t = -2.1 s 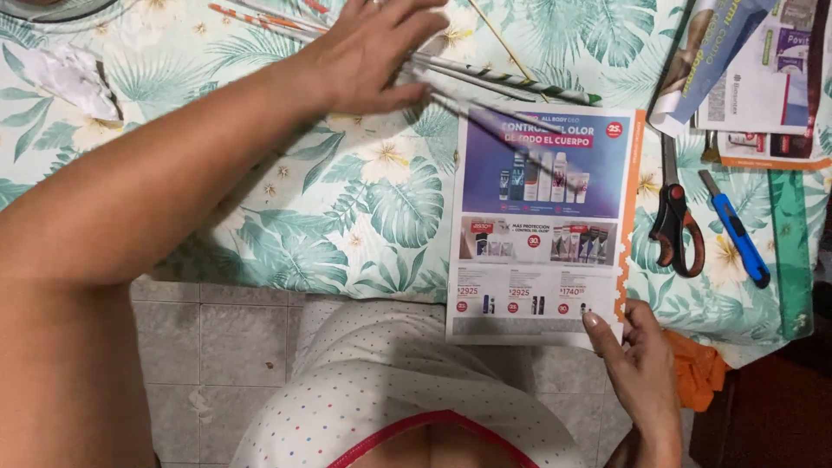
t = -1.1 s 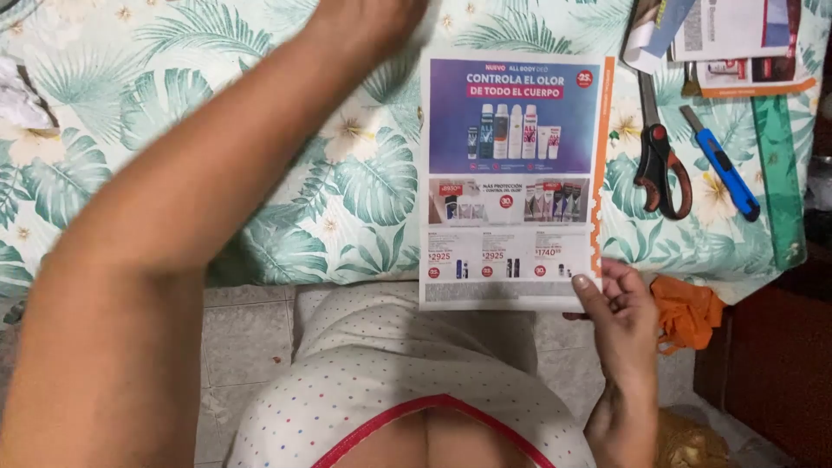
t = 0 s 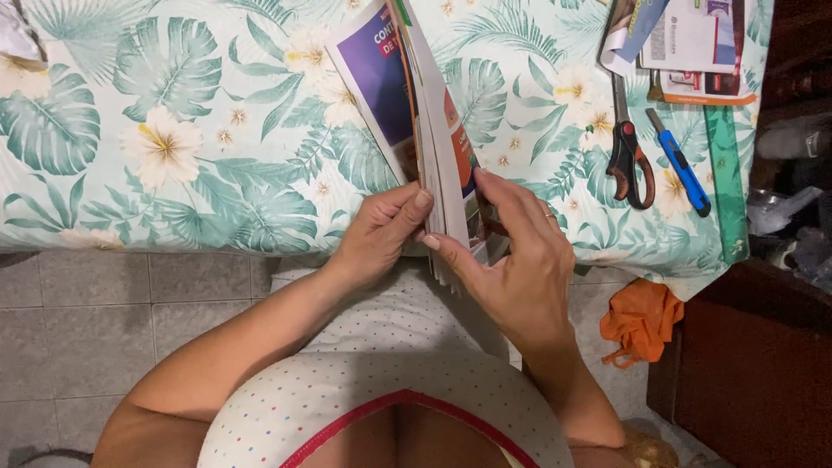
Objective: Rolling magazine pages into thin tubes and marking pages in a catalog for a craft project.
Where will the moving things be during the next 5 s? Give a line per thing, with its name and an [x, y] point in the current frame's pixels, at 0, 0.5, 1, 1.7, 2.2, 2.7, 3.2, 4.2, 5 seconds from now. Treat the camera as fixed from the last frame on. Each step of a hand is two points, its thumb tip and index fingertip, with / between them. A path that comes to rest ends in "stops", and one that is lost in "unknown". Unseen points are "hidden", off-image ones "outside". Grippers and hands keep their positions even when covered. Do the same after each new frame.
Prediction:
pharmacy catalog: [422, 137] [432, 125] [392, 139] [386, 150] [386, 142] [399, 142] [413, 136] [416, 150] [418, 150]
left hand: [425, 195]/[421, 232] [439, 183]/[440, 216] [199, 179]/[218, 185] [368, 250]/[354, 179] [451, 264]/[485, 232] [405, 241]/[402, 180] [387, 252]/[388, 182] [427, 248]/[414, 184] [441, 248]/[419, 195]
right hand: [430, 237]/[478, 173] [481, 212]/[492, 177] [558, 196]/[550, 192] [372, 281]/[400, 191] [434, 231]/[484, 161] [452, 253]/[495, 204] [503, 206]/[523, 186] [561, 206]/[574, 185] [584, 199]/[582, 184]

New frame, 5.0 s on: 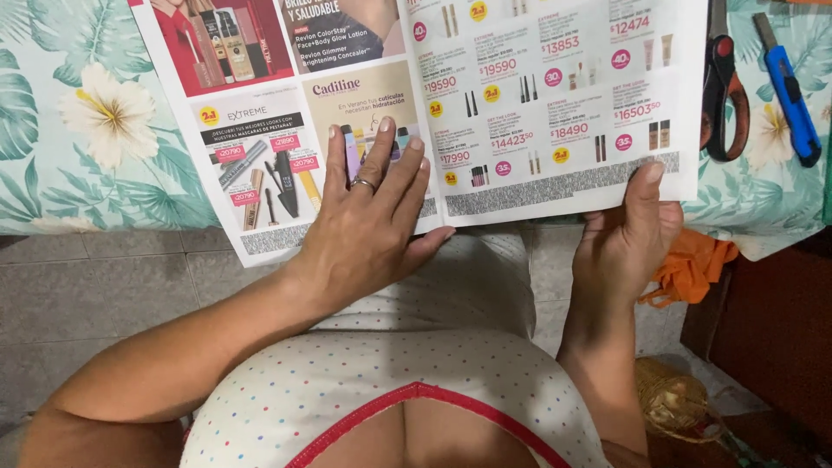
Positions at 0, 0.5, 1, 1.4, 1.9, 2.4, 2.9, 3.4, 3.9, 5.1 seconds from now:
pharmacy catalog: [422, 104] [418, 105] [400, 109] [399, 94] [417, 80] [419, 87] [402, 89] [412, 86] [417, 73] [413, 74]
left hand: [455, 230]/[426, 165] [456, 243]/[427, 165] [449, 265]/[381, 150] [386, 228]/[343, 174] [223, 199]/[111, 151] [192, 190]/[189, 154] [221, 205]/[189, 161] [215, 180]/[177, 138] [205, 170]/[125, 128] [272, 189]/[224, 141]
right hand: [652, 169]/[648, 141] [628, 174]/[627, 160] [575, 195]/[535, 100] [452, 194]/[421, 128] [628, 145]/[636, 180] [655, 164]/[663, 156] [591, 248]/[592, 279] [441, 211]/[450, 188] [595, 177]/[660, 162] [367, 322]/[354, 252]

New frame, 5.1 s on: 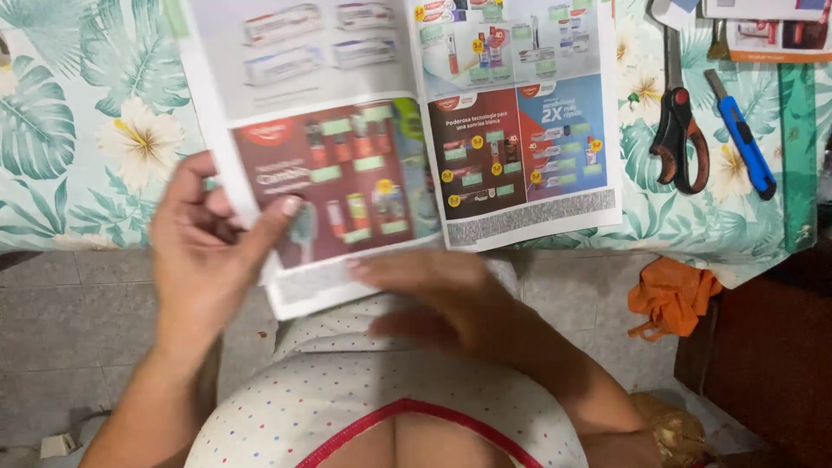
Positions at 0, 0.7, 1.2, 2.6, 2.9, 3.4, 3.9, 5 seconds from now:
blue utility knife: [741, 135] [741, 135] [741, 135] [741, 135] [741, 135] [741, 135] [741, 135] [518, 210]
left hand: [294, 211]/[255, 169] [266, 177]/[181, 133] [443, 232]/[439, 165] [442, 229]/[443, 166] [442, 230]/[441, 166] [290, 155]/[241, 105] [287, 142]/[191, 69] [425, 232]/[448, 131]
right hand: [375, 330]/[366, 265] [478, 274]/[467, 234] [535, 327]/[524, 283] [559, 233]/[594, 228] [551, 212]/[606, 180] [444, 257]/[456, 202] [500, 211]/[515, 173] [492, 212]/[492, 186]

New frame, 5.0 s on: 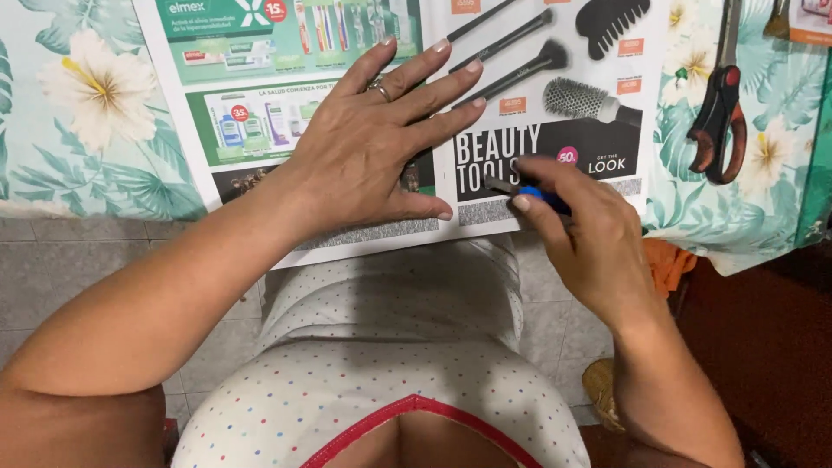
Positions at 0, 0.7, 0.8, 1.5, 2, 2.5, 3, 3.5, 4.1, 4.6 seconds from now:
blue utility knife: [553, 199] [548, 188] [544, 186] [529, 189] [529, 187] [529, 180] [524, 181] [521, 187] [520, 180] [518, 175]
right hand: [525, 201]/[526, 171] [489, 181]/[482, 146] [486, 174]/[480, 153] [478, 173]/[469, 169] [469, 176]/[466, 170] [470, 174]/[462, 168] [472, 167]/[458, 163] [469, 176]/[454, 167] [468, 175]/[455, 178] [473, 172]/[460, 174]

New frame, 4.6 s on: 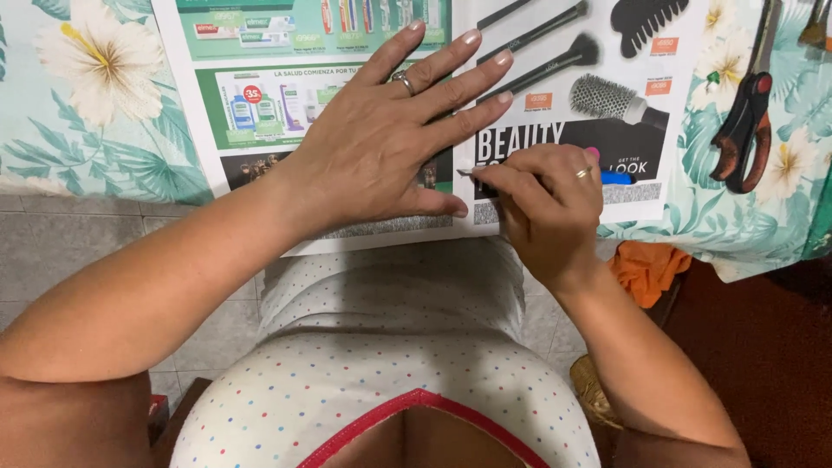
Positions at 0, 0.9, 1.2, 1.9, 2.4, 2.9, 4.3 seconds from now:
left hand: [459, 216]/[507, 102] [455, 207]/[478, 123] [453, 210]/[478, 123] [460, 200]/[478, 125] [459, 191]/[480, 122] [453, 176]/[480, 122] [450, 180]/[480, 125]
right hand: [497, 169]/[482, 170] [478, 166]/[486, 157] [480, 155]/[481, 154] [472, 164]/[489, 179] [476, 165]/[478, 163] [482, 164]/[481, 164] [468, 150]/[487, 151]

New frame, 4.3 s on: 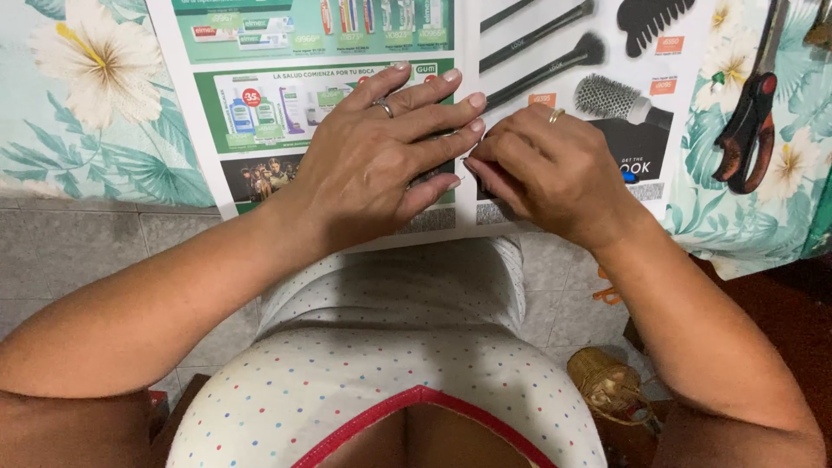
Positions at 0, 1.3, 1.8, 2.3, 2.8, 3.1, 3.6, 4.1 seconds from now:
pharmacy catalog: [460, 94] [467, 47] [472, 38] [456, 64] [474, 82] [466, 75] [463, 87] [462, 88]
blue utility knife: [559, 169] outside outside [606, 20] [601, 26] [577, 24] [581, 29] [589, 29]
left hand: [453, 183]/[484, 128] [479, 33]/outside [480, 16]/outside [461, 17]/outside outside outside outside outside
right hand: [471, 152]/[490, 154] outside outside outside outside outside/[506, 2] outside/[507, 11] outside/[506, 18]

